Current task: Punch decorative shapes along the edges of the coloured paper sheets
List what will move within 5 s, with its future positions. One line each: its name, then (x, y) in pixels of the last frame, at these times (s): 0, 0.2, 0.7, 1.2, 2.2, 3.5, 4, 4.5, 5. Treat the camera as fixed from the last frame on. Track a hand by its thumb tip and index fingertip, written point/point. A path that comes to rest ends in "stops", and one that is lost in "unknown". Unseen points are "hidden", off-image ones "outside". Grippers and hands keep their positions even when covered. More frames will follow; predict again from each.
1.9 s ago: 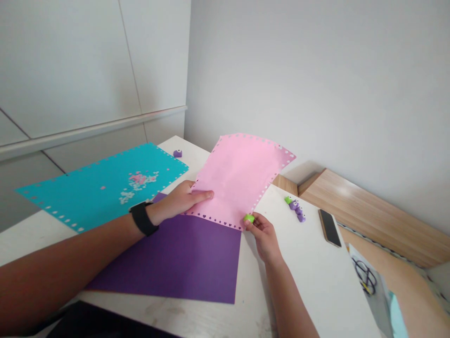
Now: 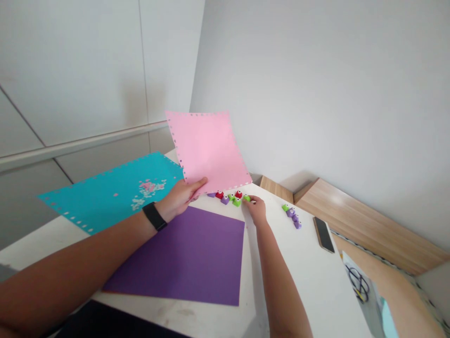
pink paper sheet: (209, 153) (209, 153) (216, 158) (223, 163) (235, 179) (234, 180) (235, 180) (232, 175) (235, 182)
green craft punch: (285, 207) (285, 207) (284, 207) (278, 201) (258, 226) (263, 218) (261, 219) (260, 219) hidden
left hand: (210, 180)/(200, 189) (210, 181)/(198, 191) (213, 184)/(214, 184) (215, 190)/(210, 187) (221, 198)/(221, 193) (221, 200)/(217, 199) (220, 198)/(217, 197) (220, 196)/(218, 192) (218, 199)/(215, 197)
right hand: (245, 200)/(247, 198) (245, 202)/(247, 196) (284, 204)/(287, 202) (274, 203)/(278, 202) (255, 222)/(256, 221) (259, 223)/(263, 214) (259, 225)/(261, 214) (259, 225)/(261, 216) (256, 226)/(255, 224)

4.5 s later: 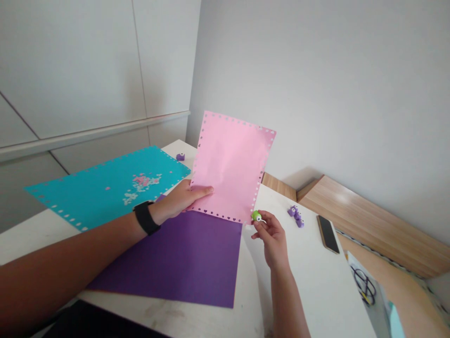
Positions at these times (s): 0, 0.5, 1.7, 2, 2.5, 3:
right hand: (256, 223)/(259, 213) (253, 223)/(253, 221) (259, 221)/(263, 211) (262, 221)/(262, 211) (260, 221)/(261, 212) (256, 220)/(258, 216)

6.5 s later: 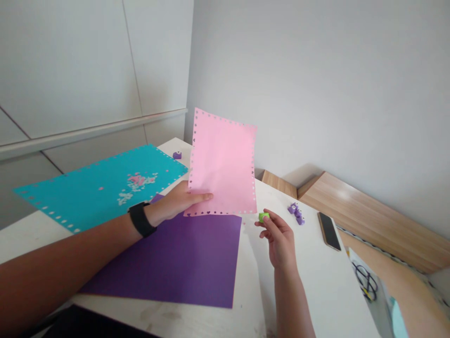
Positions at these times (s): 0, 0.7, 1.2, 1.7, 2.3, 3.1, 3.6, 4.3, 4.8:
pink paper sheet: (223, 166) (223, 162) (223, 160) (224, 160) (225, 159) (223, 156) (226, 158) stops
left hand: (213, 195)/(214, 181) (213, 195)/(214, 182) (213, 194)/(214, 180) (213, 194)/(214, 180) (213, 194)/(214, 179) (212, 194)/(211, 184) (213, 195)/(211, 184) (213, 196)/(213, 185) (214, 197)/(206, 202)
right hand: (265, 217)/(265, 211) (263, 218)/(263, 214) (267, 216)/(263, 213) (261, 218)/(265, 214) (263, 218)/(264, 214) (258, 223)/(263, 212) (262, 220)/(262, 213) (263, 219)/(263, 214) (270, 222)/(262, 215)

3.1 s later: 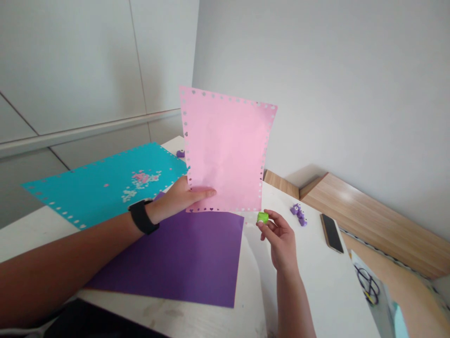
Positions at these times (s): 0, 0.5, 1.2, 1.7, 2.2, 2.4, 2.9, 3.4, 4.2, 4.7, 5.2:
pink paper sheet: (226, 155) (229, 157) (230, 157) (230, 158) (231, 159) (231, 160) (230, 161) (231, 163) (234, 165) stops
green craft punch: (262, 218) (263, 218) (264, 219) (267, 224) (268, 230) (267, 235) (271, 229) (262, 224) stops
left hand: (215, 192)/(214, 182) (216, 194)/(214, 183) (216, 195)/(215, 184) (217, 196)/(208, 200) (217, 197)/(211, 196) (217, 198)/(209, 201) (217, 196)/(206, 202) unknown
right hand: (261, 223)/(266, 212) (265, 220)/(264, 213) (266, 219)/(265, 214) (272, 222)/(265, 215) (262, 220)/(259, 223) (264, 221)/(260, 225) (271, 218)/(269, 220) (265, 226)/(261, 215) (263, 223)/(261, 215) stops

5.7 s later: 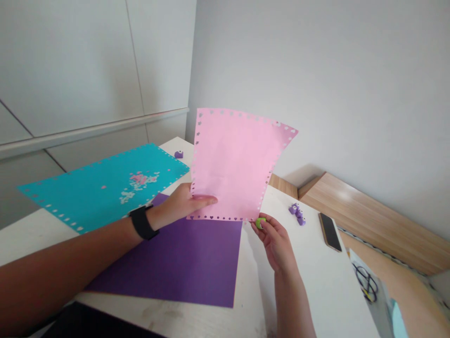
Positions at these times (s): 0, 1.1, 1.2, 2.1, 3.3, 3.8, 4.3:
pink paper sheet: (234, 167) (230, 165) (230, 165) (233, 166) (229, 158) (228, 156) (227, 155)
right hand: (262, 220)/(261, 216) (264, 219)/(261, 217) (264, 220)/(262, 215) (254, 229)/(254, 218) (257, 227)/(256, 219) (253, 229)/(255, 219) (254, 231)/(255, 221)

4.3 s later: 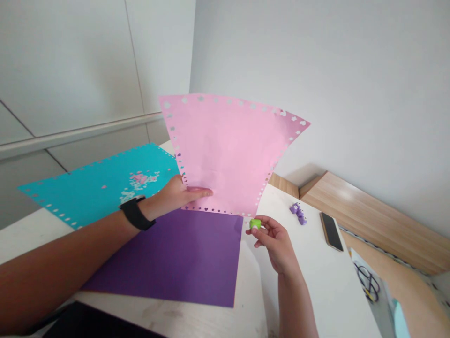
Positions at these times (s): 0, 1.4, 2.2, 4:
pink paper sheet: (227, 154) (230, 157) (232, 171) (222, 161)
left hand: (213, 195)/(208, 191) (213, 196)/(211, 188) (213, 202)/(210, 197) (211, 193)/(211, 176)
right hand: (254, 230)/(255, 220) (261, 223)/(258, 222) (253, 229)/(251, 230) (255, 225)/(259, 218)

